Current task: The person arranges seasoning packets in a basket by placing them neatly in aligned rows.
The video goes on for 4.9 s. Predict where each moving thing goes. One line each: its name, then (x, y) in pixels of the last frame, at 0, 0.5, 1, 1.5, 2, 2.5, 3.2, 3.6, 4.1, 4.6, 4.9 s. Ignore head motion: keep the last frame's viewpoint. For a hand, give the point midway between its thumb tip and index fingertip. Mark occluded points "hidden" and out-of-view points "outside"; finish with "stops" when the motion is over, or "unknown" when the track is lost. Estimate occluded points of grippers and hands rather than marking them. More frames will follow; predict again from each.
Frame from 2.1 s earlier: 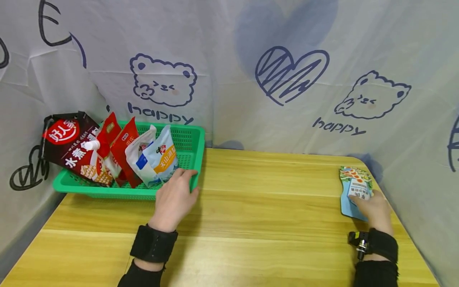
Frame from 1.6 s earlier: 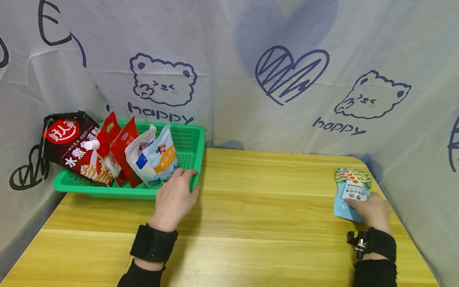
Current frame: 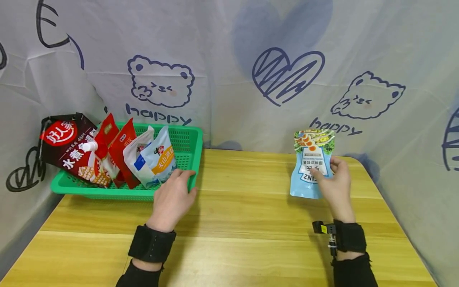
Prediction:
light blue Heinz salad dressing pouch: (312, 163) (288, 160) (261, 169) (242, 182) (228, 192) (227, 189) (222, 178) (227, 181) (233, 188) (235, 189) (235, 183)
left hand: (197, 179) (197, 178) (198, 176) (211, 165) (216, 168) (212, 168) (201, 161) (203, 164) (211, 174) (213, 176) (211, 171)
right hand: (315, 163) (291, 162) (266, 170) (249, 181) (237, 191) (237, 187) (241, 185) (245, 186) (253, 188) (256, 182) (259, 173)

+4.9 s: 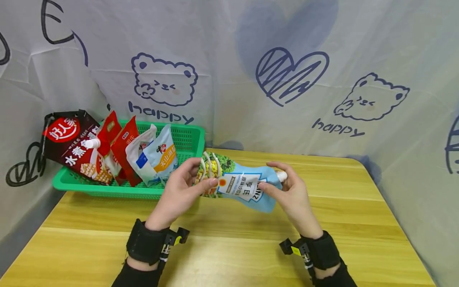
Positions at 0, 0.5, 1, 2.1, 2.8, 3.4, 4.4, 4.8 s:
light blue Heinz salad dressing pouch: (237, 183) (239, 174) (243, 176) (249, 186) (252, 171) (254, 173) (239, 195) (236, 204)
left hand: (214, 170) (211, 165) (215, 169) (225, 187) (226, 180) (229, 183) (225, 179) (223, 179)
right hand: (261, 173) (256, 174) (260, 175) (269, 174) (259, 174) (259, 174) (246, 191) (242, 199)

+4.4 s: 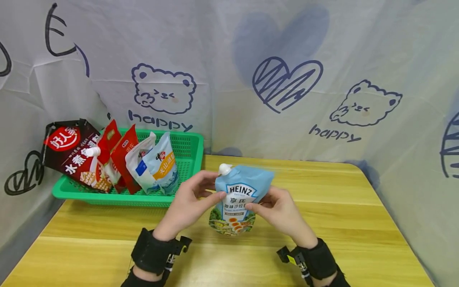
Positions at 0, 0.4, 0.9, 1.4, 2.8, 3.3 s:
light blue Heinz salad dressing pouch: (237, 200) (235, 210) (230, 219) (220, 194) (178, 159) (181, 164)
left hand: (224, 185) (221, 185) (221, 193) (206, 176) (170, 142) (177, 149)
right hand: (245, 196) (240, 204) (235, 208) (240, 189) (195, 182) (195, 182)

